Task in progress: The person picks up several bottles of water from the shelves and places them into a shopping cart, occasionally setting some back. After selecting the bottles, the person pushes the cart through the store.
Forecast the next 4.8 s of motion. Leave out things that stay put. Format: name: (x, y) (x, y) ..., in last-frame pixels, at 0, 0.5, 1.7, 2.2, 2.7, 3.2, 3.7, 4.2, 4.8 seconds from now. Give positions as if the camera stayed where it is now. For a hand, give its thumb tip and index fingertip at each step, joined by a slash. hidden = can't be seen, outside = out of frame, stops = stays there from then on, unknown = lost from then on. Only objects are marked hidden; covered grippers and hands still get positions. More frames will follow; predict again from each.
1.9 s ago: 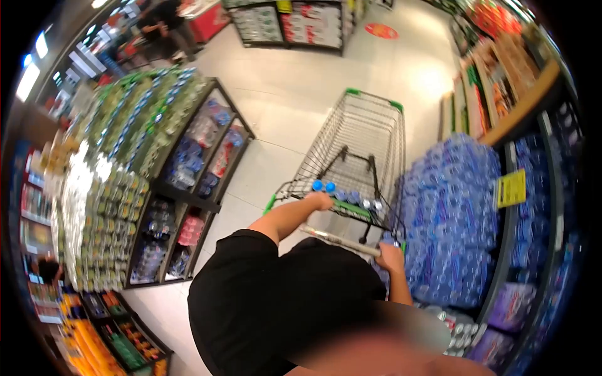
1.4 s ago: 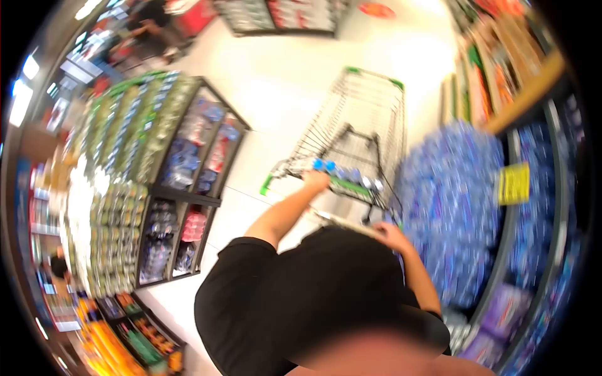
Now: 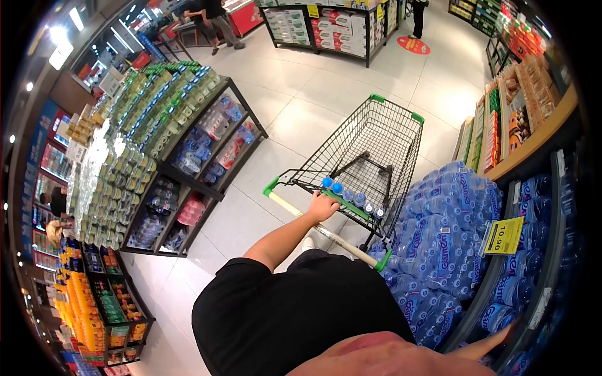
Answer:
wire shopping cart with green trim: (359, 167) (354, 169) (353, 176) (353, 176) (353, 176) (353, 176) (361, 184) (353, 176) (358, 180)
large water bottle with blue cap: (499, 317) (499, 322) (387, 277) (370, 279) (371, 276) (364, 280) (347, 233) (355, 179) (378, 194)
left hand: (337, 205)/(336, 209) (336, 206)/(333, 209) (339, 271)/(356, 256) (338, 305)/(345, 295) (353, 304)/(353, 289) (361, 309)/(354, 291) (387, 251)/(366, 240) (371, 174)/(361, 168) (380, 189)/(378, 185)
right hand: (520, 319)/(523, 334) (517, 319)/(522, 328) (375, 281)/(390, 273) (349, 285)/(365, 272) (356, 282)/(367, 268) (356, 287)/(368, 270) (371, 298)/(385, 282) (359, 275)/(367, 266) (347, 262)/(354, 259)

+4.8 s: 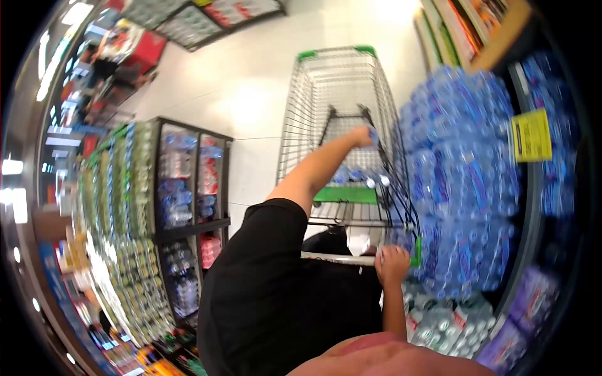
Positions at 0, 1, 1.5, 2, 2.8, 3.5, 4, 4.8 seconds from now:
wire shopping cart with green trim: (342, 141) (344, 137) (339, 148) (344, 164) (345, 165) (346, 149) (347, 140) (342, 141)
large water bottle with blue cap: (372, 141) (377, 165) stops
large water bottle with blue cap: hidden hidden hidden (559, 210) (559, 210) (559, 210) (559, 210) (553, 185)
left hand: (372, 143)/(368, 138) (348, 213)/(342, 204) (326, 235)/(323, 235) (306, 263)/(304, 247) (302, 263)/(298, 251) (314, 248)/(312, 234) (313, 230)/(308, 221) (319, 233)/(314, 222)
right hand: (378, 254)/(384, 248) (372, 279)/(380, 269) (369, 285)/(372, 272) (355, 294)/(359, 287) (352, 300)/(359, 294) (369, 281)/(371, 274) (372, 276)/(375, 265) (572, 175)/(574, 166)

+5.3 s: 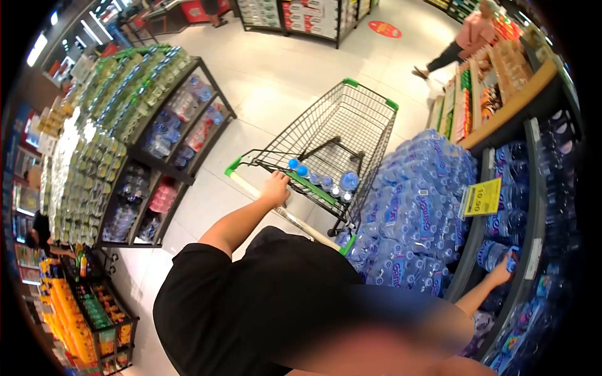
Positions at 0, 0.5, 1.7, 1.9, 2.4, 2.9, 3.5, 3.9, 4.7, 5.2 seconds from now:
wire shopping cart with green trim: (331, 150) (335, 153) (335, 153) (335, 153) (335, 153) (335, 153) (324, 165) (321, 174) (326, 171) (335, 147)
large water bottle with blue cap: (497, 257) (456, 258) (334, 152) (336, 161) (337, 175) (330, 185) (336, 166) stops
left hand: (286, 190)/(287, 181) (332, 203)/(336, 192) (334, 152)/(332, 149) (339, 159)/(336, 156) (335, 184)/(341, 174) (324, 204)/(318, 208) (288, 227)/(291, 219) (272, 233)/(281, 227) (279, 224)/(286, 218) (292, 190)/(302, 188)
right hand: (509, 253)/(514, 254) (468, 264)/(480, 267) (333, 255)/(350, 251) (319, 257)/(331, 256) (302, 279)/(311, 279) (262, 336)/(267, 336) (257, 337)/(260, 336) (257, 328)/(260, 327) (280, 296)/(283, 295) (299, 247)/(303, 245)

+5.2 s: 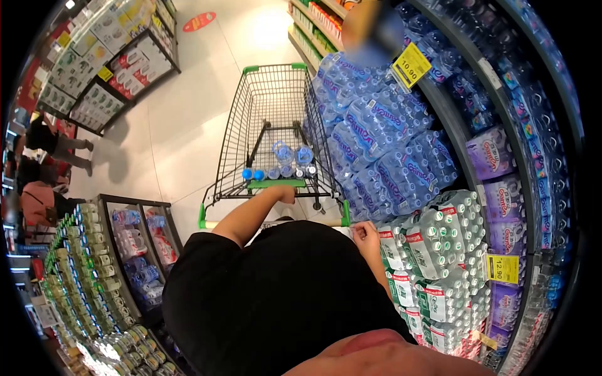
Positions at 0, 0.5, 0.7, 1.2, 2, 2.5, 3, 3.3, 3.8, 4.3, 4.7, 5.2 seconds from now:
wire shopping cart with green trim: (275, 141) (270, 125) (271, 122) (275, 117) (280, 119) (266, 105) (258, 100) (258, 97) (260, 98) (266, 102) stops
left hand: (293, 205)/(294, 196) (279, 186)/(279, 178) (279, 183)/(279, 175) (292, 173)/(290, 164) (316, 169)/(311, 161) (302, 146)/(296, 142) (292, 140)/(288, 138) (291, 138)/(289, 136) (290, 139)/(289, 138) (291, 137)/(290, 136) (291, 138)/(289, 138) (291, 143)/(293, 142)
right hand: (355, 232)/(356, 228) (340, 210)/(342, 206) (337, 201)/(339, 198) (359, 185)/(361, 182) (377, 164)/(377, 161) (356, 152)/(357, 149) (337, 148)/(339, 146) (332, 142)/(332, 139) (334, 153)/(335, 150) (338, 160)/(341, 156) (349, 162)/(349, 158) (373, 164)/(372, 161)

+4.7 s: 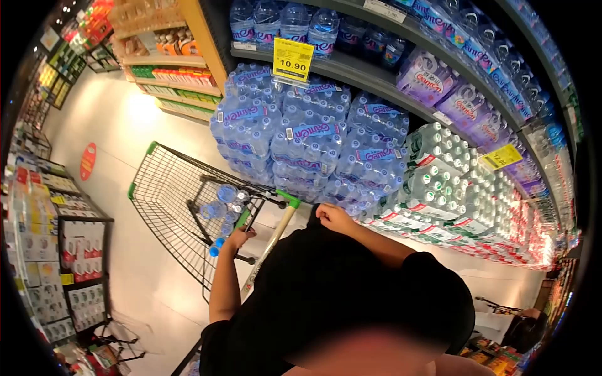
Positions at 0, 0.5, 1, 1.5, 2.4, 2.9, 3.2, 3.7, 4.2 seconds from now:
wire shopping cart with green trim: (199, 207) (212, 200) (225, 207) (231, 219) (230, 225) (223, 226) (218, 230) (222, 232) (226, 231)
left hand: (255, 234)/(253, 233) (259, 237)/(259, 232) (272, 240)/(269, 236) (282, 236)/(272, 236) (285, 237)/(273, 237) (282, 240)/(278, 239) (282, 242)/(277, 240) (283, 239)/(269, 240) (282, 238)/(276, 240)
right hand: (322, 218)/(320, 215) (342, 200)/(339, 199) (358, 197)/(356, 197) (359, 196)/(357, 198) (354, 216)/(352, 215) (360, 241)/(358, 240) (361, 240)/(360, 238) (382, 132)/(382, 128) (383, 37)/(395, 40)

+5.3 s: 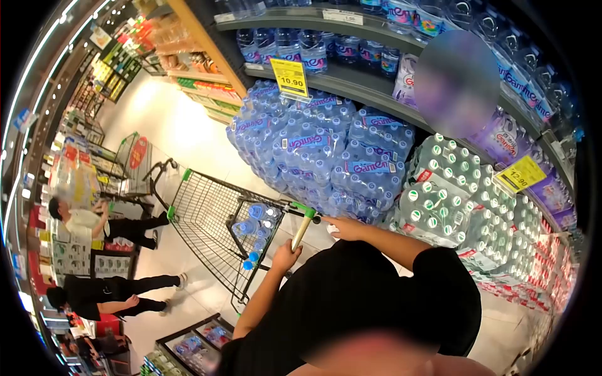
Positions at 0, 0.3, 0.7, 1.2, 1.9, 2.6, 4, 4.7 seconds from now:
wire shopping cart with green trim: (230, 230) (225, 241) (230, 246) (264, 251) (315, 307) (367, 325) (386, 311) (378, 302)
left hand: (302, 247)/(292, 246) (298, 249)/(292, 246) (299, 252)/(289, 251) (301, 261)/(288, 265) (363, 311)/(349, 313) (407, 333)/(395, 335) (437, 314)/(426, 317) (435, 315)/(423, 310)
right hand: (334, 235)/(322, 219) (361, 247)/(357, 234) (358, 278)/(355, 270) (421, 279)/(419, 274) (451, 320)/(452, 319) (455, 309)/(454, 306) (451, 300)/(452, 298) (450, 298)/(448, 294)

